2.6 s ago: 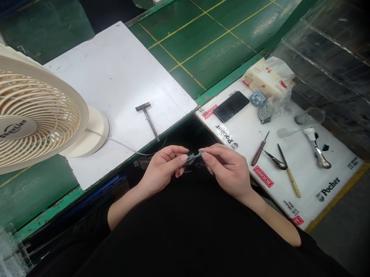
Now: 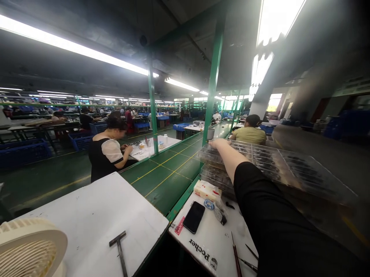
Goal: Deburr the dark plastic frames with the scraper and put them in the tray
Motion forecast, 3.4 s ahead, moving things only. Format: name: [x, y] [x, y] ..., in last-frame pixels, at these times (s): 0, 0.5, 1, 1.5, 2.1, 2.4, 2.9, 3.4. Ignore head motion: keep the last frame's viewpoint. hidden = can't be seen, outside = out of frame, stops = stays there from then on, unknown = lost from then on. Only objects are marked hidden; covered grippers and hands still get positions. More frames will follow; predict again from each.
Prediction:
dark plastic frame: hidden hidden [193, 268] outside outside outside outside outside

